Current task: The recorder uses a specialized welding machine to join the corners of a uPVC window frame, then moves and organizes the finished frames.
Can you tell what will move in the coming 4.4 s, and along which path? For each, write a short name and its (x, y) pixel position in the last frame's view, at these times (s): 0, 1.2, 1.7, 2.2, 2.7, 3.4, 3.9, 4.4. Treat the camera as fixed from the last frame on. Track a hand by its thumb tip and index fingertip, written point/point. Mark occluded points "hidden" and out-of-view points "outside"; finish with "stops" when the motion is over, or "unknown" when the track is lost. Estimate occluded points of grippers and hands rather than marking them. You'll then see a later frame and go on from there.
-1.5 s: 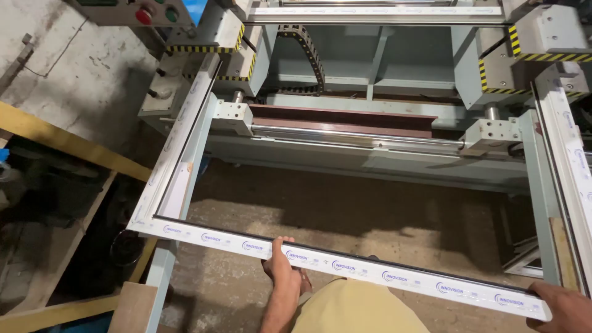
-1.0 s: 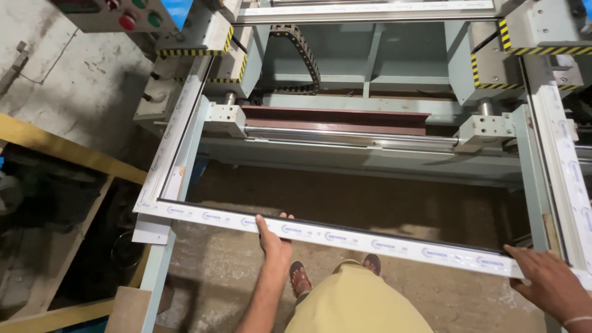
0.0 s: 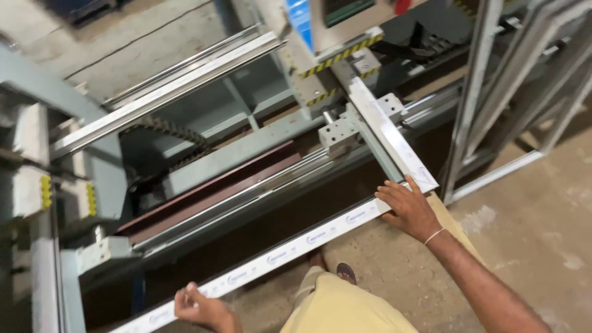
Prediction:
white three-sided uPVC window frame: (264, 265) (369, 222) (380, 208) (305, 243) (291, 244) (282, 253) (280, 252) (273, 256)
left hand: (187, 291)/(180, 299) (381, 116)/(355, 96) (385, 122)/(356, 103) (389, 122)/(360, 103) (387, 121)/(366, 102) (387, 116)/(358, 103) (387, 119)/(358, 104) (383, 117)/(355, 100)
right hand: (382, 216)/(377, 194) (436, 170)/(431, 164) (423, 160)/(422, 154) (434, 25)/outside outside (403, 107)/(413, 86) (397, 166)/(404, 138) (395, 161)/(402, 134)

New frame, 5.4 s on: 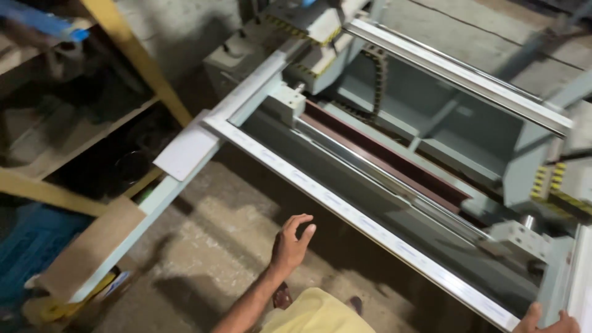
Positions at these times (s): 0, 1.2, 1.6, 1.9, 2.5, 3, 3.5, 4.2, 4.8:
white three-sided uPVC window frame: (356, 217) (317, 179) (289, 138) (279, 126) (281, 132) (283, 136) (287, 139) (306, 159) (356, 218)
left hand: (312, 226)/(309, 218) (210, 108)/(216, 109) (209, 100)/(218, 104) (209, 100)/(218, 102) (211, 103)/(220, 106) (211, 105)/(221, 107) (213, 105)/(222, 107) (217, 108)/(226, 112) (218, 104)/(221, 108)
right hand: (534, 310)/(556, 316) (286, 7)/outside outside (324, 4)/outside (319, 4)/outside outside (314, 3)/outside (309, 14)/outside outside

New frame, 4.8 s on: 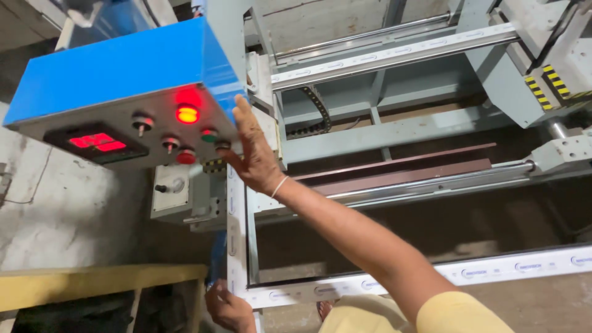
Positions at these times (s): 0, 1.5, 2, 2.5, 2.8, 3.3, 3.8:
white three-sided uPVC window frame: (444, 276) (485, 272) (464, 276) (485, 272) (481, 273) (474, 273) (477, 275)
left hand: (217, 290)/(220, 284) (379, 271)/(363, 270) (457, 274)/(431, 263) (419, 243)/(404, 252) (424, 242)/(409, 250) (441, 253)/(425, 254) (444, 254)/(426, 255)
right hand: (220, 153)/(235, 108) (395, 256)/(391, 239) (475, 259)/(474, 249) (508, 254)/(505, 250) (510, 251)/(508, 244) (514, 238)/(513, 233) (510, 241)/(509, 237)

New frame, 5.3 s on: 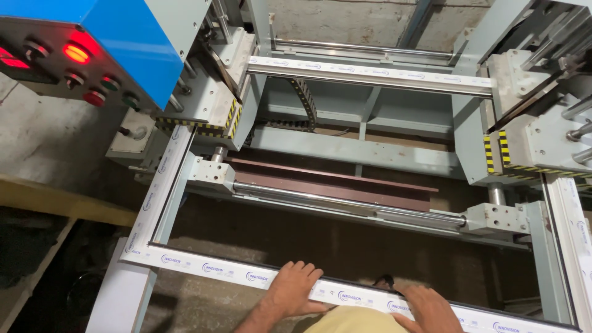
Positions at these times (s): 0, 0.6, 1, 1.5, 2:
white three-sided uPVC window frame: (361, 298) (352, 299) (341, 297) (351, 297) (354, 298)
left hand: (326, 310)/(316, 273) (309, 308)/(307, 281) (317, 307)/(306, 280) (319, 306)/(309, 280) (317, 306)/(312, 277)
right hand: (395, 311)/(398, 283) (403, 325)/(399, 288) (400, 321)/(401, 288) (399, 319)/(400, 286) (394, 318)/(398, 282)

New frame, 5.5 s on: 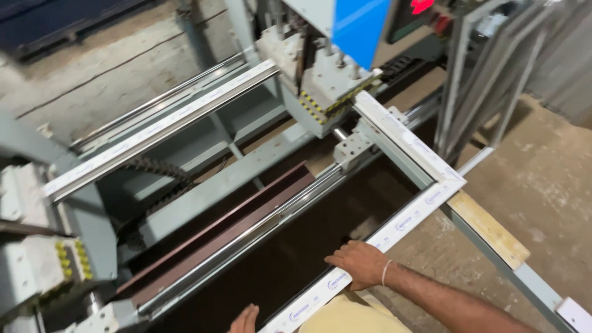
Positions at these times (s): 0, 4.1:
white three-sided uPVC window frame: (319, 294) (285, 323)
left hand: (278, 327)/(254, 308) outside
right hand: (350, 289)/(326, 258) (332, 296)/(322, 259)

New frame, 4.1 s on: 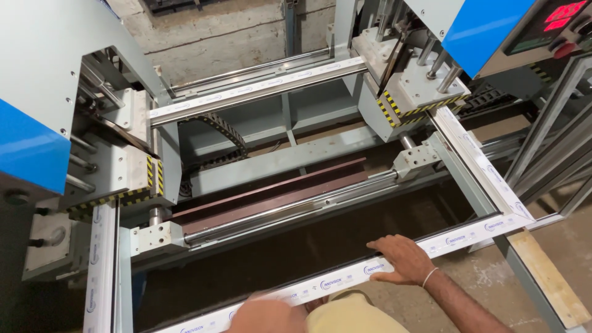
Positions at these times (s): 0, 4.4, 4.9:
white three-sided uPVC window frame: (319, 287) (329, 280) (329, 280)
right hand: (372, 279)/(370, 244) (351, 281)/(350, 275) (351, 282)/(349, 275)

